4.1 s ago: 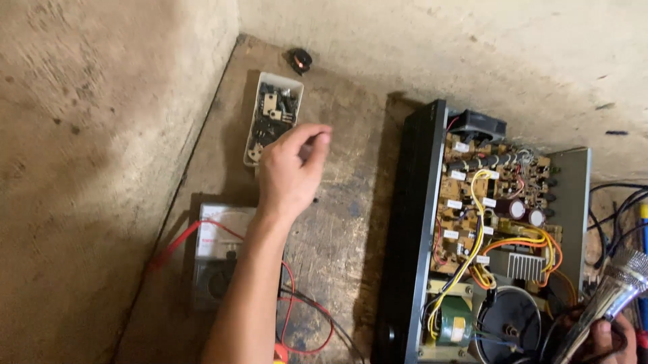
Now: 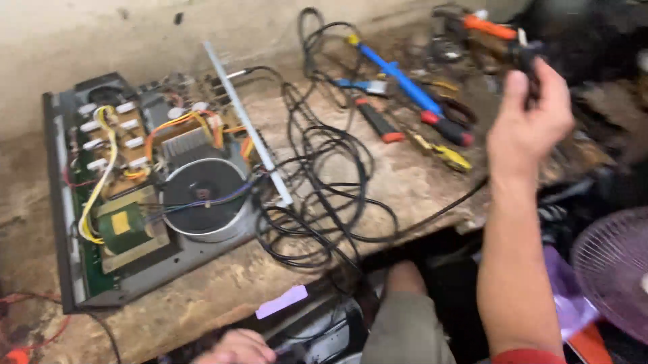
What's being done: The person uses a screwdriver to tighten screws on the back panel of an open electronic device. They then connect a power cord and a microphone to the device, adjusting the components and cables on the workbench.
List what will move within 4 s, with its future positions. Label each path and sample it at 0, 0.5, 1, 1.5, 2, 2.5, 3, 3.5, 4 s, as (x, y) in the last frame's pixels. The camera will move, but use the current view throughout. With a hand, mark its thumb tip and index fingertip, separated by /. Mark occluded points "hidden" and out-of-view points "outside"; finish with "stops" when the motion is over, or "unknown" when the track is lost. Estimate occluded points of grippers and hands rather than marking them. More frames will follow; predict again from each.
silver wired microphone: hidden (182, 337) (233, 358) (343, 360) outside (521, 316) (481, 256) (436, 188) (410, 184)
black power cord with plug: (446, 210) (479, 308) (457, 285) (457, 292) (452, 338) (452, 338) (452, 338) (452, 338) hidden
left hand: outside/(230, 357) (220, 325)/(205, 311) (267, 345)/(251, 335) outside outside outside/(525, 344) outside outside/(37, 349) (46, 330)/(60, 300)
right hand: (521, 74)/(534, 60) (530, 256)/(529, 252) (511, 245)/(513, 240) (510, 238)/(514, 235) (517, 270)/(526, 256) (533, 268)/(527, 269) (537, 214)/(550, 227) (427, 215)/(437, 211) (408, 201)/(412, 200)

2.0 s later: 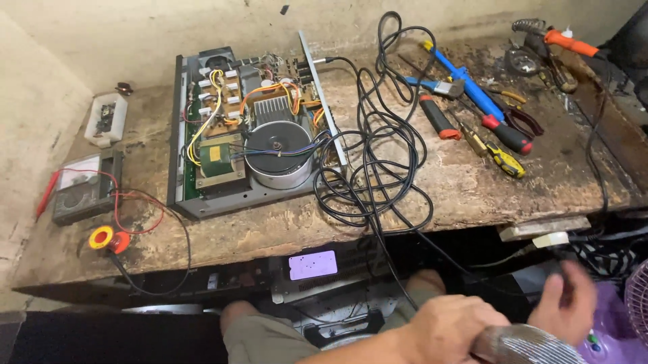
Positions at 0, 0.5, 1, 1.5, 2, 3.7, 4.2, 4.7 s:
silver wired microphone: (516, 346) (551, 321) (518, 249) (484, 175) (459, 174) hidden hidden (452, 271)
left hand: (500, 354)/(506, 326) (525, 338)/(539, 298) (350, 307)/(357, 301) (147, 235)/(150, 219) (157, 210)/(165, 196) (159, 202)/(154, 179) (163, 193)/(161, 171) (176, 186)/(178, 177)
right hand: (557, 277)/(569, 265) (580, 296)/(574, 296) (589, 220)/(601, 235) (469, 198)/(481, 197) (454, 189)/(458, 191) unknown

